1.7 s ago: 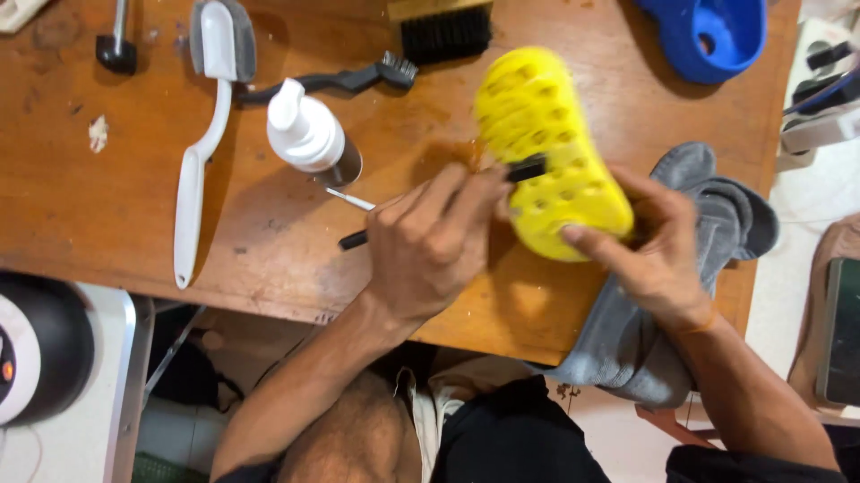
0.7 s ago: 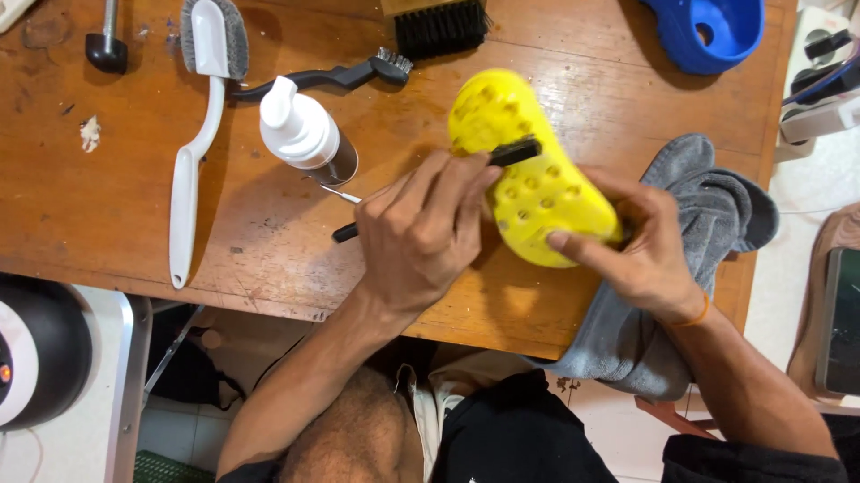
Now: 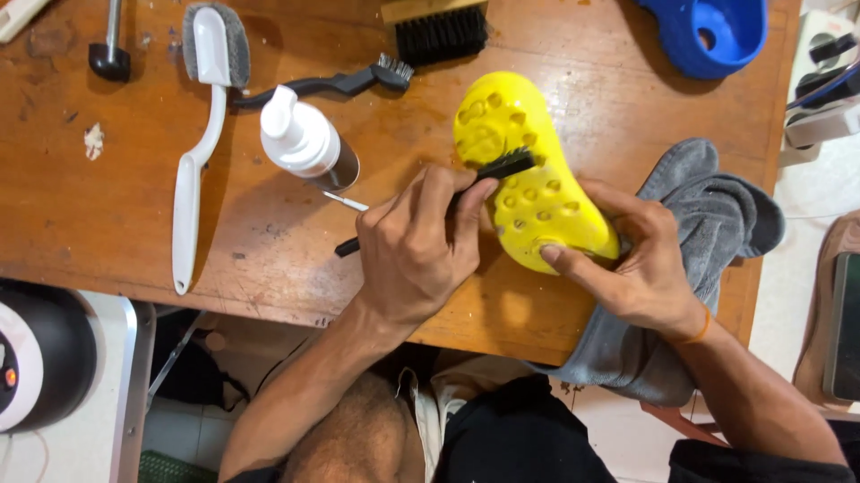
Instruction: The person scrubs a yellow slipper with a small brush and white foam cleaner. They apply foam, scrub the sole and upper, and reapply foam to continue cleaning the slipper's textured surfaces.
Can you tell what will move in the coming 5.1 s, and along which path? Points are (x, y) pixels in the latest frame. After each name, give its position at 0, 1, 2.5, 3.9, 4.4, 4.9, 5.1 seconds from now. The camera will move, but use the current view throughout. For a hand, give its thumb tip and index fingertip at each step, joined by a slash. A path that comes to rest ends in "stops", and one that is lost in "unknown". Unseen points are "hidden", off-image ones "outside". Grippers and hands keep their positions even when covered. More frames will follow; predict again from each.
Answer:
yellow slipper: (532, 174) (576, 150) (557, 208) (573, 188) (552, 211) (563, 207) (573, 197)
slim black toothbrush-style brush: (437, 201) (393, 212) (408, 186) (411, 137) (437, 108) (469, 74) (483, 58)
foam cleaner bottle with white pump: (309, 142) (309, 142) (497, 238) (323, 99) stops
left hand: (484, 183)/(462, 196) (434, 199)/(425, 187) (506, 253)/(531, 180) (391, 152)/(403, 151) unknown
right hand: (546, 247)/(551, 185) (608, 204)/(579, 140) (566, 225)/(539, 177) (588, 210)/(559, 157) (570, 227)/(540, 174) (576, 225)/(551, 166) (580, 221)/(558, 161)

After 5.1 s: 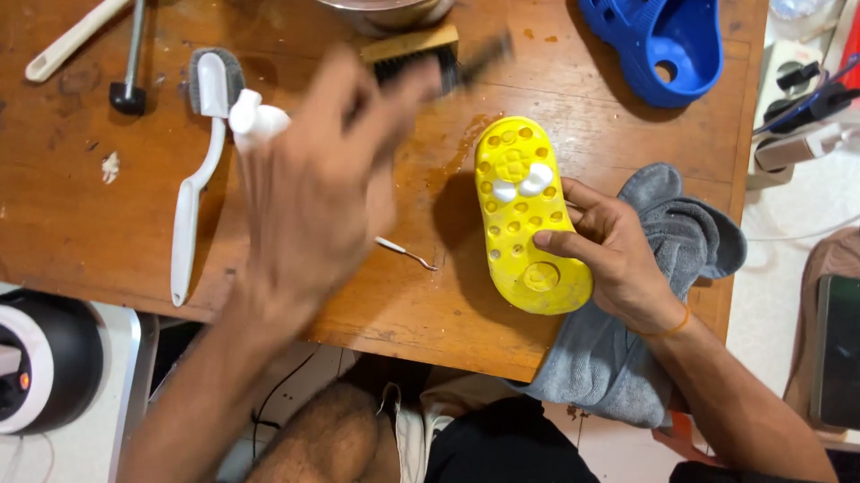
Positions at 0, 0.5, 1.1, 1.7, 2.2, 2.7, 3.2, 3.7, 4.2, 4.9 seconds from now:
yellow slipper: (529, 216) (528, 214) (500, 228) (540, 207) (513, 221) (519, 218) (529, 211) (527, 218) (518, 211) (529, 199)
slim black toothbrush-style brush: (414, 94) (434, 224) (450, 225) (453, 235) (448, 242) (416, 212) (409, 207) (416, 237) (433, 234) (469, 217)
left hand: (358, 118)/(420, 65) (417, 225)/(468, 208) (432, 232)/(475, 220) (447, 231)/(482, 220) (444, 227)/(478, 213) (414, 224)/(450, 206) (403, 220)/(442, 205) (414, 239)/(451, 227) (421, 233)/(452, 213) (443, 243)/(489, 201)
right hand: (533, 238)/(518, 182) (516, 244)/(507, 198) (507, 250)/(499, 207) (526, 241)/(520, 199) (509, 242)/(502, 202) (523, 238)/(508, 192) (546, 231)/(523, 197) (542, 235)/(521, 206) (510, 241)/(517, 189) (514, 238)/(521, 190)

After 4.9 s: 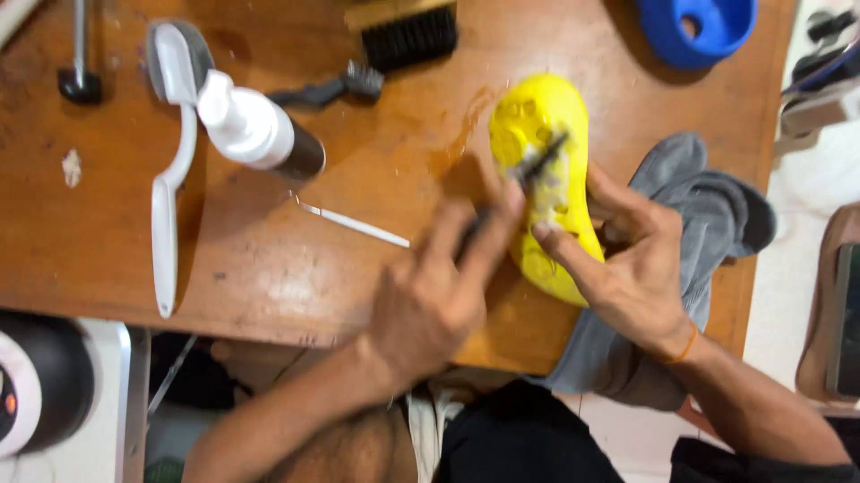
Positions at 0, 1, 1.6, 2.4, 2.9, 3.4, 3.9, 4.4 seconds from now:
yellow slipper: (546, 188) (531, 236) (519, 238) (532, 234) (524, 230) (528, 226) (535, 216) (532, 215)
slim black toothbrush-style brush: (486, 215) (407, 201) (401, 219) (377, 218) (375, 227) (376, 224) (375, 235) (398, 223)
left hand: (457, 243)/(508, 195) (463, 228)/(450, 196) (451, 222)/(445, 205) (410, 207)/(412, 191) (405, 213)/(411, 194) (405, 206)/(409, 190) (403, 223)/(400, 202) (416, 215)/(418, 198)
right hand: (531, 231)/(536, 178) (548, 275)/(524, 205) (536, 277)/(517, 208) (542, 276)/(524, 213) (533, 274)/(518, 208) (539, 270)/(515, 200) (547, 258)/(523, 196) (557, 250)/(524, 195)

